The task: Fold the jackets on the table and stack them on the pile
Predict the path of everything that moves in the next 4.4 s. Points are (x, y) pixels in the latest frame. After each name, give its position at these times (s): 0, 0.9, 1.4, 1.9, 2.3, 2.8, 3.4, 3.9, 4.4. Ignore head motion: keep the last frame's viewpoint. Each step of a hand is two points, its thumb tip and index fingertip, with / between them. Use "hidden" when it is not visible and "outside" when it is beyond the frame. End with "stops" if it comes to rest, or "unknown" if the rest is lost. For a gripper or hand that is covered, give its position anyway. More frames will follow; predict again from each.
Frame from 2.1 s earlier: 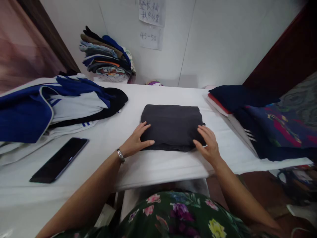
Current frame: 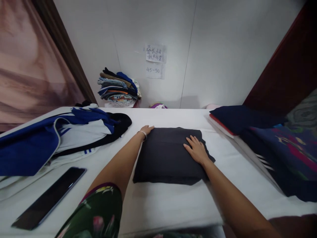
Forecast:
left hand: (155, 126)/(151, 127) (170, 141)/(166, 135) (169, 141)/(165, 136) (169, 141)/(165, 136) (168, 141)/(165, 136) (169, 140)/(165, 136) (169, 140)/(165, 135) (169, 140)/(166, 136) (171, 148)/(171, 139)
right hand: (184, 144)/(186, 138) (185, 145)/(186, 139) (177, 129)/(176, 126) (174, 132)/(176, 131) (174, 132)/(177, 128) (201, 132)/(199, 134) (207, 139)/(205, 138) (200, 150)/(200, 142) (199, 183)/(195, 168)

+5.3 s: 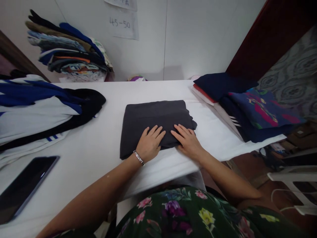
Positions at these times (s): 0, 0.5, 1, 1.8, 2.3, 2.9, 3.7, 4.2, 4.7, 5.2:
left hand: (159, 144)/(166, 132) (157, 142)/(166, 133) (145, 148)/(152, 133) (125, 146)/(138, 134) (125, 148)/(139, 133) (125, 147)/(139, 133) (125, 153)/(134, 133) (124, 136)/(120, 125) (134, 110)/(131, 109) (134, 112)/(130, 111)
right hand: (180, 144)/(171, 132) (179, 143)/(169, 132) (179, 143)/(169, 134) (179, 144)/(168, 135) (163, 142)/(156, 128) (161, 121)/(162, 112) (169, 112)/(171, 106) stops

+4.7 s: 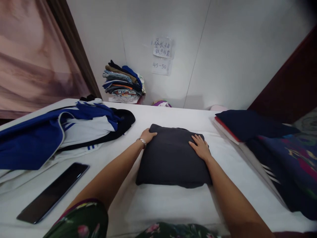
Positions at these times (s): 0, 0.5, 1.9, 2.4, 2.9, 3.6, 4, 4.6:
right hand: (190, 142)/(191, 136) (190, 142)/(191, 136) (184, 146)/(187, 139) (196, 153)/(199, 145) (201, 142)/(203, 138) (173, 134)/(175, 129) (180, 134)/(182, 127) (206, 149)/(212, 143)

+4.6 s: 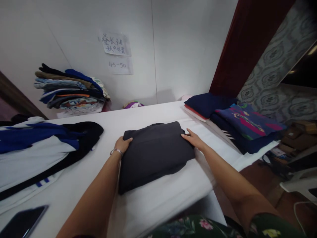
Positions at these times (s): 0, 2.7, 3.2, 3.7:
dark gray folded jacket: (155, 154) (157, 148) (159, 144) (163, 157)
right hand: (182, 135)/(187, 129) (187, 142)/(194, 135) (187, 135)/(193, 124) (177, 135)/(177, 123)

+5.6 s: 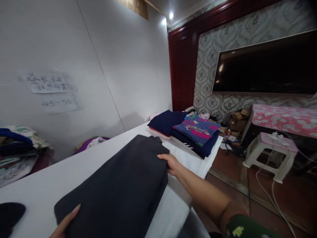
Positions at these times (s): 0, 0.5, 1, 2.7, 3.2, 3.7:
dark gray folded jacket: (120, 190) (183, 130) (195, 124) (197, 125) stops
left hand: (82, 206)/(79, 199) (156, 125)/(158, 124) (182, 124)/(178, 127) (152, 178)/(151, 177) (112, 220)/(112, 216) outside
right hand: (158, 157)/(156, 154) (206, 115)/(204, 115) (211, 119)/(214, 116) (187, 132)/(186, 126) unknown

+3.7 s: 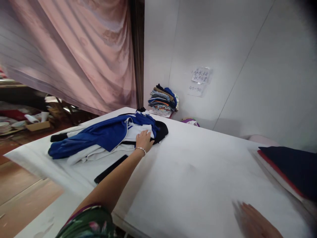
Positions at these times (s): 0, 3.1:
blue and white track jacket: (109, 134) (224, 181)
left hand: (153, 141)/(152, 133) (211, 149)/(211, 146)
right hand: (245, 224)/(243, 208) (238, 199)/(232, 192)

